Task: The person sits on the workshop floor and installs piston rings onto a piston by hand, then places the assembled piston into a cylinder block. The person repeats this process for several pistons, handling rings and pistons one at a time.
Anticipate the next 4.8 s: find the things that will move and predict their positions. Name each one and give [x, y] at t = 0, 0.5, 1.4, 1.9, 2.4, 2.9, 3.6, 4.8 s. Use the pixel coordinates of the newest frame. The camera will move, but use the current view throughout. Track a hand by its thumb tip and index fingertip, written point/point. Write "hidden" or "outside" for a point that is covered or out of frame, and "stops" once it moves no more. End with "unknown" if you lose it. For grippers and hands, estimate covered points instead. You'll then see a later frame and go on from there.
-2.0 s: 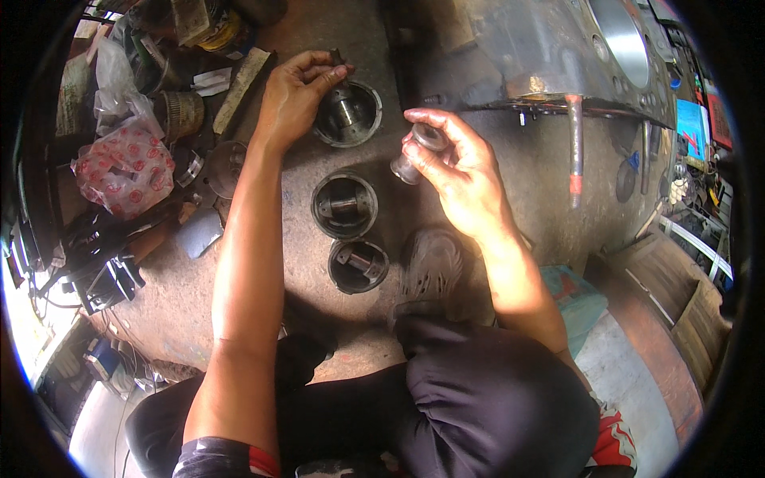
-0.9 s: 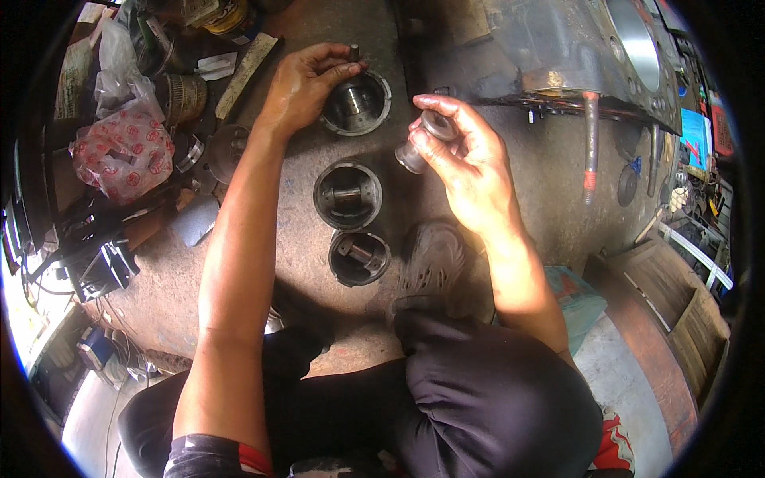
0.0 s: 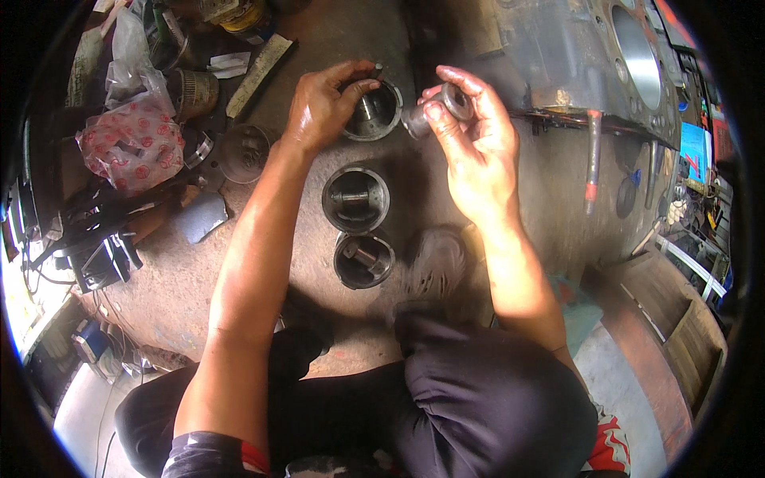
spool-shaped metal tool: [435, 111] [418, 62] [452, 79] [449, 84] [450, 26] [459, 92] [451, 105] [430, 83]
small dark metal punch: [375, 71] [382, 75] [351, 59] [358, 63] [373, 75] [336, 59] [351, 67] [374, 81]
left hand: [372, 84]/[368, 68] [376, 90]/[377, 72] [355, 71]/[353, 62] [360, 76]/[355, 63] [368, 86]/[368, 69] [348, 69]/[343, 60] [358, 78]/[353, 70] [366, 91]/[367, 74]
right hand: [427, 105]/[438, 73] [397, 66]/[420, 35] [447, 72]/[468, 42] [443, 80]/[463, 47] [418, 42]/outside [451, 89]/[475, 50] [439, 107]/[460, 68] [410, 90]/[438, 46]

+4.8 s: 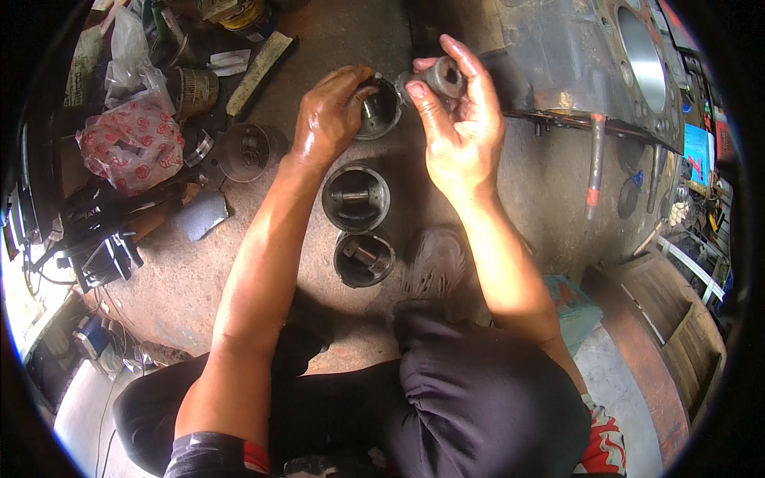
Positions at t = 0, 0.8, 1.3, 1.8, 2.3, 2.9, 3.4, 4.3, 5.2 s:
spool-shaped metal tool: [432, 82] [442, 112] [430, 146] [438, 138] [448, 134] [435, 135] [445, 142] [430, 136] [432, 131]
small dark metal punch: [375, 79] [359, 69] hidden hidden hidden hidden [370, 105] [393, 106] [356, 24]
metal piston with pin: hidden hidden hidden outside outside [346, 51] [344, 50] [344, 54] [352, 58]
left hand: [367, 89]/[368, 72] [361, 80]/[358, 66] [377, 65]/[366, 56] [367, 43]/[351, 45] outside [348, 87]/[346, 78] [373, 103]/[353, 96] [391, 110]/[374, 99] [356, 34]/[354, 21]
right hand: [410, 89]/[440, 44] [421, 125]/[458, 82] [413, 157]/[429, 115] [421, 143]/[437, 106] [428, 141]/[447, 102] [418, 142]/[432, 103] [433, 147]/[448, 110] [416, 142]/[432, 103] [420, 136]/[435, 98]

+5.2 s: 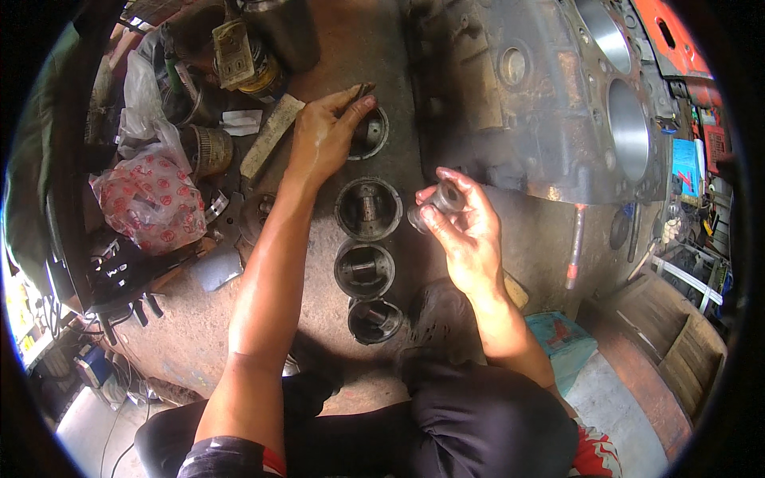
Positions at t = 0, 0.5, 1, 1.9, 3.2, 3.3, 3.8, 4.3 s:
spool-shaped metal tool: [436, 204] [438, 204] [437, 200] [431, 169] [452, 188] [452, 188] [448, 204] [420, 215]
left hand: [365, 103]/[361, 87] [371, 109]/[364, 99] [375, 110]/[363, 98] [383, 110]/[365, 92] [378, 106]/[358, 86] stops
right hand: [425, 210]/[439, 172] [426, 209]/[440, 170] [428, 205]/[440, 166] [420, 171]/[436, 131] [442, 189]/[455, 154] [443, 189]/[456, 154] [433, 199]/[442, 175] [389, 215]/[409, 206]

